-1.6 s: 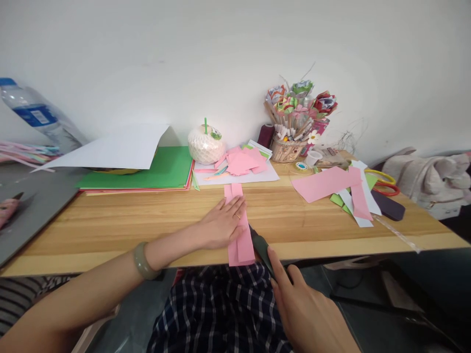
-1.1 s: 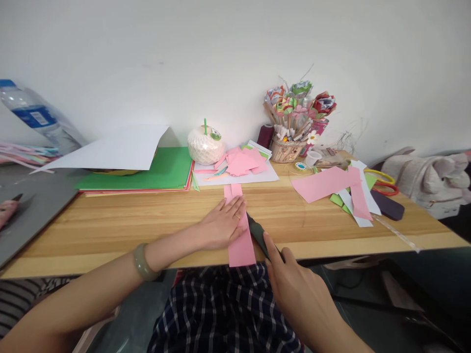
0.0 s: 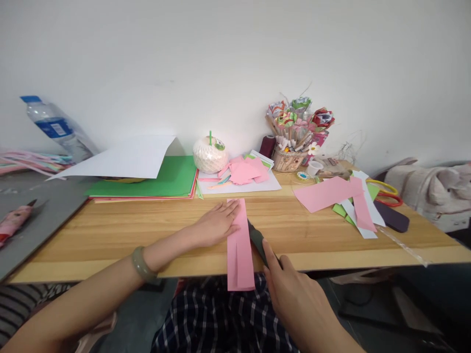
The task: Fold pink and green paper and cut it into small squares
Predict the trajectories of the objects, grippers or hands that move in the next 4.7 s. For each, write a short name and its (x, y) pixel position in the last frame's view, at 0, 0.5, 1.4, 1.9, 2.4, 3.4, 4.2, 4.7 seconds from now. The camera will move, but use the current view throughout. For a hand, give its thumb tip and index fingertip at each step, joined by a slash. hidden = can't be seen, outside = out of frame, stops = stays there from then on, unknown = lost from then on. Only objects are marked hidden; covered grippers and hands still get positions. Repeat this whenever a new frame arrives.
dark green craft knife: (263, 249) (259, 235) (282, 204) (289, 209) stops
pink paper strip: (239, 243) (239, 244) (239, 244) (238, 246) (239, 247) (231, 251) (233, 242) (232, 247)
narrow pink paper offcut: hidden hidden (246, 257) (265, 268) (292, 250) (363, 203) stops
right hand: (274, 272)/(265, 244) (267, 250)/(263, 227) (280, 221)/(282, 204) (301, 266)/(288, 261) unknown

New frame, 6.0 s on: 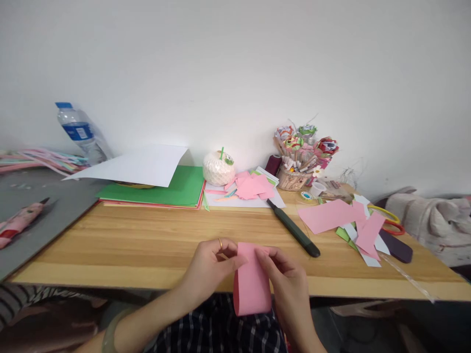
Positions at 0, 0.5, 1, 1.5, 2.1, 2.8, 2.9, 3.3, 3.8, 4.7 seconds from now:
pink paper strip: (252, 279) (256, 287) (255, 286) (254, 286) (248, 277) (238, 240) (238, 240) (242, 241) (240, 242) (246, 244)
left hand: (246, 257)/(241, 260) (248, 259)/(244, 263) (248, 261)/(242, 266) (247, 261)/(240, 267) (242, 244)/(242, 246) (217, 238)/(217, 242) (216, 238)/(218, 241) (226, 261)/(233, 240) (223, 267)/(232, 249) (247, 240)/(257, 241)
right hand: (257, 251)/(254, 257) (259, 255)/(256, 263) (261, 256)/(257, 263) (260, 257)/(256, 264) (248, 261)/(244, 257) (223, 259)/(224, 239) (210, 278)/(220, 245) (207, 291)/(222, 246) (245, 264)/(250, 235) (294, 234)/(292, 221)

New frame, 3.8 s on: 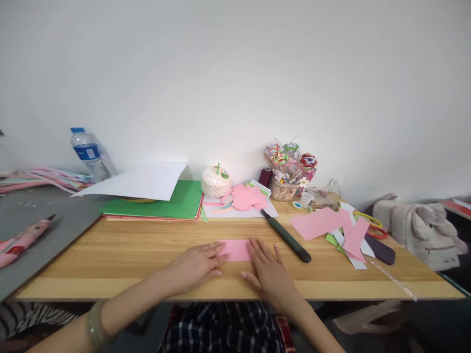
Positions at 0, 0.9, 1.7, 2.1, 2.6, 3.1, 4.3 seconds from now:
dark green craft knife: (286, 236) (283, 233) (278, 293) (275, 290) (276, 286) (273, 277) (283, 262)
left hand: (221, 274)/(229, 257) (243, 248)/(252, 249) (237, 254)/(253, 248) (239, 255)/(251, 246) (240, 253)/(250, 244) (241, 253)/(249, 238) (242, 264)/(241, 250)
right hand: (241, 271)/(246, 244) (286, 241)/(284, 229) (309, 322)/(281, 289) (301, 317)/(275, 282) (295, 309)/(277, 279) (286, 295)/(273, 269) (290, 274)/(283, 255)

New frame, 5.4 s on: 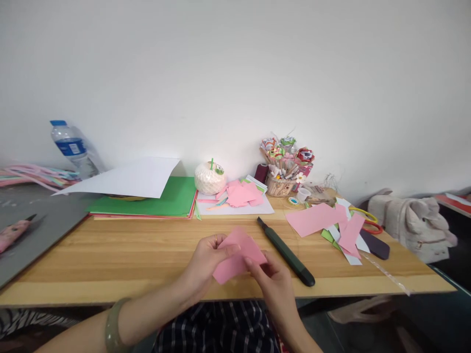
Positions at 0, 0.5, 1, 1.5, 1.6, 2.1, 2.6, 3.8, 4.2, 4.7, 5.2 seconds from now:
pink paper strip: (238, 255) (247, 247) (248, 191) (242, 191) stops
wide pink paper strip: (313, 220) (313, 220) (316, 219) (323, 209) (311, 204) (237, 244) (233, 244) (228, 235) (229, 235) (230, 236) (232, 239)
left hand: (242, 244)/(236, 250) (246, 239)/(247, 243) (245, 195)/(250, 181) (244, 223)/(250, 225) (246, 228)/(255, 223) (213, 264)/(220, 267) (201, 266)/(205, 264) (189, 261)/(195, 257) (187, 260)/(194, 258) (190, 269)/(196, 261) (196, 284)/(198, 264)
right hand: (248, 256)/(243, 258) (258, 240)/(264, 255) (324, 236)/(312, 223) (328, 212)/(322, 209) (309, 218)/(302, 214) (234, 266)/(228, 265) (218, 260)/(222, 269) (216, 250)/(210, 256) stops

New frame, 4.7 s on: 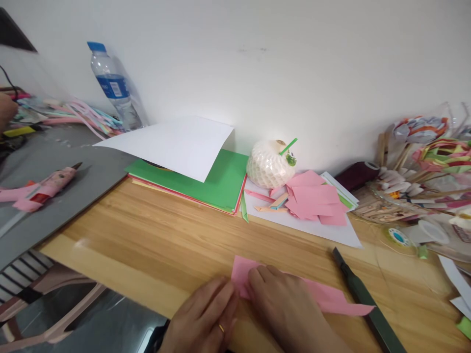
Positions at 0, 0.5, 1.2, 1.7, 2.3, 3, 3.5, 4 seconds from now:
wide pink paper strip: (302, 289) (303, 293) (287, 296) (294, 302) (291, 308) (288, 309) (292, 331) (252, 331)
left hand: (230, 312)/(237, 295) (236, 337)/(238, 294) outside/(235, 298) (229, 350)/(236, 300) outside/(239, 309) outside/(251, 316) outside/(235, 325) (191, 328)/(199, 323)
right hand: (265, 283)/(257, 293) (268, 285)/(259, 292) (341, 311)/(345, 322) outside/(236, 292) outside/(348, 349) outside/(350, 352) outside outside/(395, 325)

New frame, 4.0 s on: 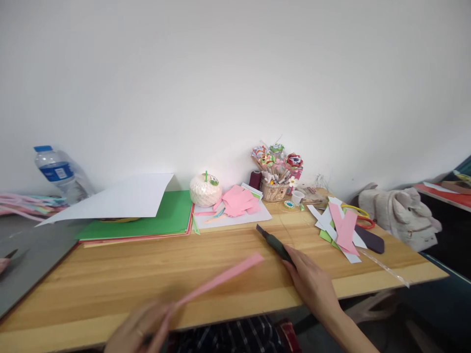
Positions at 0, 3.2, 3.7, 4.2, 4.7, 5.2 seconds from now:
dark green craft knife: (284, 254) hidden hidden (270, 325) (260, 306) (254, 285)
wide pink paper strip: (206, 287) (224, 268) stops
left hand: (162, 306)/(168, 300) (235, 273)/(231, 246) stops

